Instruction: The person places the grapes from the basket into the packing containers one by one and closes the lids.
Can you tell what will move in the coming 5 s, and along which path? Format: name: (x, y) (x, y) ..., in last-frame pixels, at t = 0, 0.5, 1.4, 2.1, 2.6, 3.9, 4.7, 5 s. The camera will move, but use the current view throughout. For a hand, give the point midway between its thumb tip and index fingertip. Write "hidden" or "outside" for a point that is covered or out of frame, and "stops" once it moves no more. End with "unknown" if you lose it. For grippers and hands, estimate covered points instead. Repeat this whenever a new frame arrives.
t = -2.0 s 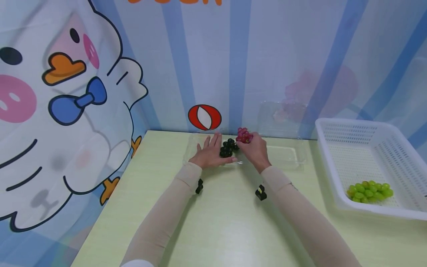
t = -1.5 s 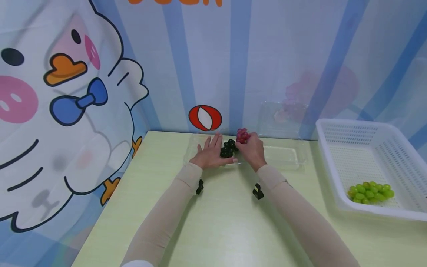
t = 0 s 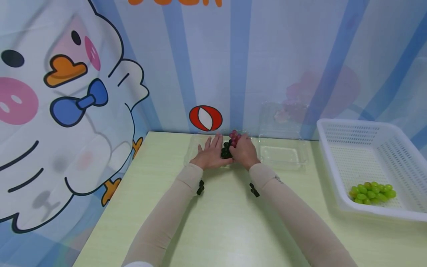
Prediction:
red grape bunch: (235, 139) (234, 139) hidden hidden (240, 136) (239, 138) (243, 149) (243, 149)
right hand: (234, 143) (233, 146) (236, 139) (237, 141) (236, 147) (237, 147) (253, 136) (266, 132)

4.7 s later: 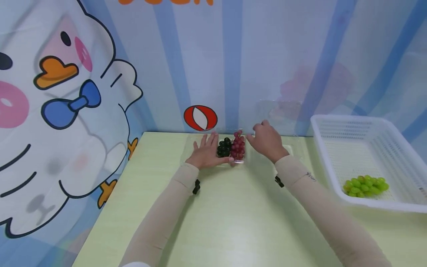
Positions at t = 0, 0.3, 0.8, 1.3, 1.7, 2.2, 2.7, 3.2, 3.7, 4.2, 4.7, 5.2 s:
right hand: (248, 133) (261, 129) (282, 131) (313, 139) (335, 145) (347, 149) unknown

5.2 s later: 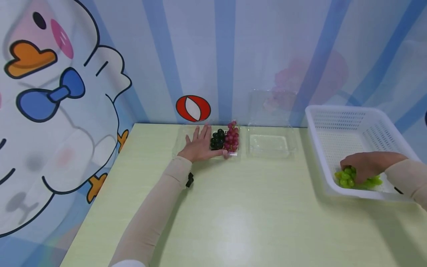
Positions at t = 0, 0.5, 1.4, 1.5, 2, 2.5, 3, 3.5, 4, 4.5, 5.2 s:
green grape bunch: (353, 178) (353, 177) (360, 164) (361, 163) (362, 157) (361, 154) (358, 151) (358, 149) (359, 147) (356, 147) (346, 144)
right hand: (339, 177) (339, 175) (341, 161) (342, 160) (343, 155) (342, 153) (340, 149) (341, 148) (342, 147) (339, 147) (329, 143)

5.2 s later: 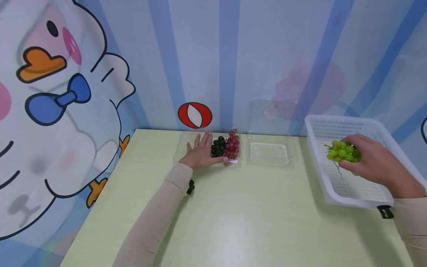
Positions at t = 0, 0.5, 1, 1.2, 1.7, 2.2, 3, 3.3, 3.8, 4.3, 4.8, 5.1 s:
green grape bunch: (345, 153) (339, 151) (332, 150) (329, 149) (321, 146) (312, 144) (301, 142) (297, 141) (294, 141) (290, 141) (289, 142) (287, 142)
right hand: (329, 152) (325, 151) (318, 149) (316, 149) (307, 147) (300, 144) (290, 142) (287, 141) (284, 141) (281, 141) stops

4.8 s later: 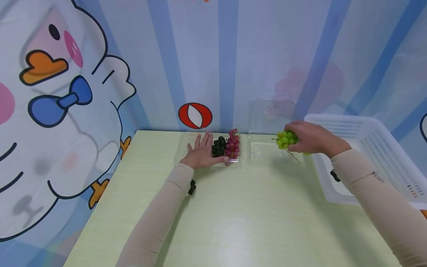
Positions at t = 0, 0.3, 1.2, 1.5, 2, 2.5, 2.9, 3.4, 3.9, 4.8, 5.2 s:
green grape bunch: (289, 141) (287, 142) (282, 143) (279, 144) (278, 145) (276, 143) (275, 142) (269, 142) (267, 144) (264, 146) (264, 147)
right hand: (280, 141) (279, 142) (274, 143) (271, 144) (269, 145) (269, 143) (267, 142) (263, 143) (261, 144) (259, 147) (258, 147)

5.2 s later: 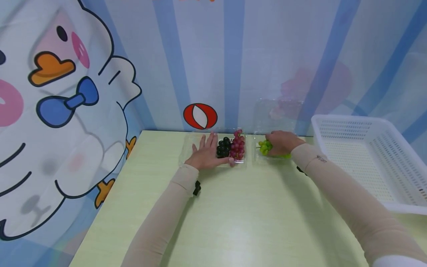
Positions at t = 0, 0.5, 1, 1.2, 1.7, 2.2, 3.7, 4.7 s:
right hand: (263, 148) (263, 149) (263, 150) (262, 150) (262, 150) (262, 150) (261, 146) (257, 141)

